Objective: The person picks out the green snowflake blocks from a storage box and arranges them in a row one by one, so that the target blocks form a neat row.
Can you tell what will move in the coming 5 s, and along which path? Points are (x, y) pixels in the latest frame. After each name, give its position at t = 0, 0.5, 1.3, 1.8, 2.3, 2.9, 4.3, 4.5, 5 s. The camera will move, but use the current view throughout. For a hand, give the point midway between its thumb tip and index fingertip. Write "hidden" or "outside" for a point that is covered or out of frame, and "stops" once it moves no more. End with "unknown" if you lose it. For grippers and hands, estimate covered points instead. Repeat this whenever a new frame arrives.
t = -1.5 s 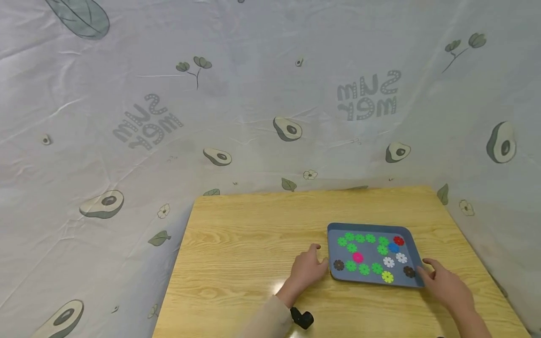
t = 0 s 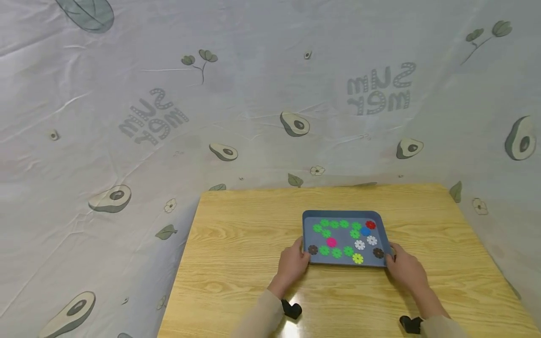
blue-gray tray: (346, 238) (324, 230) (317, 226) stops
green snowflake block: (325, 251) (304, 244) (297, 239) (297, 239) (297, 241) (290, 254) (287, 268) stops
green snowflake block: (336, 253) (316, 245) (309, 240) stops
green snowflake block: (348, 251) (327, 243) (319, 238) stops
green snowflake block: (326, 233) (307, 227) (299, 224) stops
green snowflake block: (355, 234) (334, 226) (326, 222) stops
green snowflake block: (357, 226) (335, 219) (327, 215) stops
green snowflake block: (344, 223) (324, 217) (316, 214) stops
left hand: (309, 244) (290, 238) (283, 235) stops
right hand: (394, 249) (370, 240) (338, 224) (302, 238) (302, 241) (296, 252) (295, 265) (296, 258) (312, 237)

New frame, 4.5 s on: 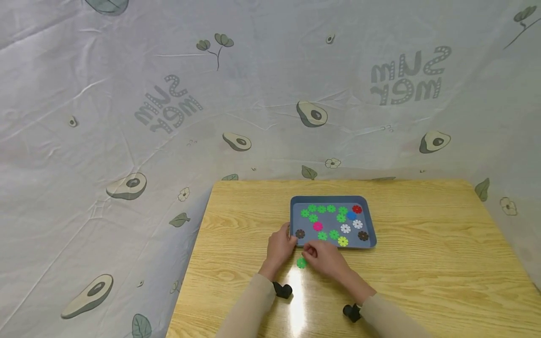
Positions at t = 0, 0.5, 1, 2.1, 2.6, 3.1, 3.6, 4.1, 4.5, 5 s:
green snowflake block: (322, 236) (322, 236) (322, 235) (316, 238) (312, 256) (313, 263) stops
right hand: (309, 253) (326, 232) (327, 237) (319, 239) (316, 258) (317, 263) (317, 263) (318, 254) (330, 235) (339, 234)

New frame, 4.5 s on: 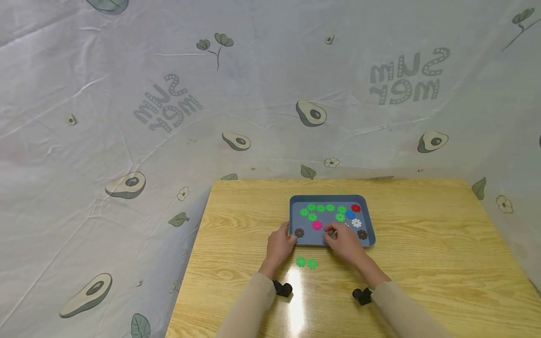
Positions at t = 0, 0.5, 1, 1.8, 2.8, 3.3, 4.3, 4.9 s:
green snowflake block: (333, 234) (333, 232) (333, 231) (326, 242) (322, 263) stops
right hand: (329, 234) (338, 233) (338, 234) (330, 240) (326, 261) (326, 261) (318, 221) (318, 219)

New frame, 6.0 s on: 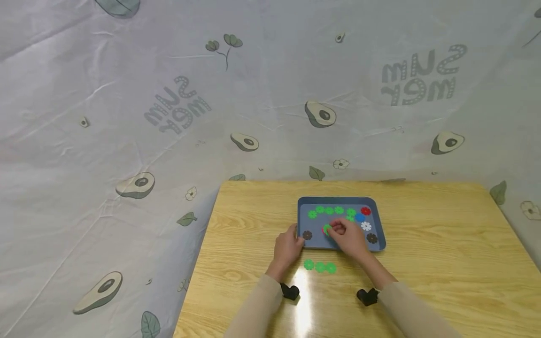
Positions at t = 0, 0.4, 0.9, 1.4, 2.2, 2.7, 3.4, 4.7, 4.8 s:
green snowflake block: (327, 229) (336, 249) (343, 265) stops
green snowflake block: (350, 219) (350, 219) (350, 219) (350, 219) (350, 219) (350, 219) (350, 218) (355, 253) (356, 259)
right hand: (333, 228) (343, 247) (349, 263) (348, 265) (350, 239) (356, 220) (356, 220) (361, 251) (362, 257)

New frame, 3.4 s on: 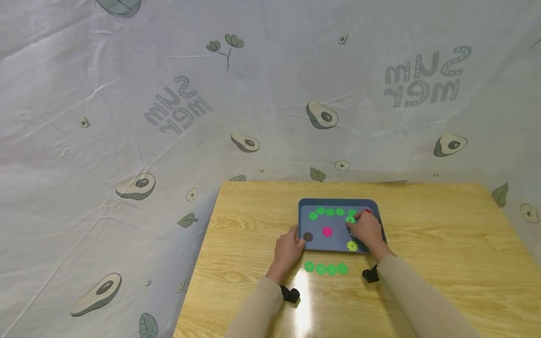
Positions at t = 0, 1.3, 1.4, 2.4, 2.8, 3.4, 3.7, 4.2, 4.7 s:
green snowflake block: (351, 220) (356, 256) (357, 261) (355, 266) stops
right hand: (357, 221) (363, 254) (363, 259) (363, 266) (362, 252) (362, 217) (359, 212) stops

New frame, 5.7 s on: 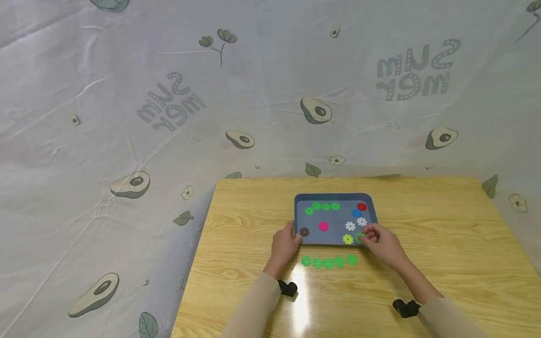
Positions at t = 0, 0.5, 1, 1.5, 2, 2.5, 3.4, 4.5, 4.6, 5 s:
green snowflake block: (360, 238) (365, 258) stops
green snowflake block: (336, 206) (336, 206) (336, 206) (336, 206) (336, 206) (336, 206) (336, 207) (354, 218) (358, 222) (370, 247)
right hand: (365, 236) (369, 255) (367, 256) (365, 257) (360, 246) (348, 215) (342, 207) (359, 219) (362, 224) (374, 245)

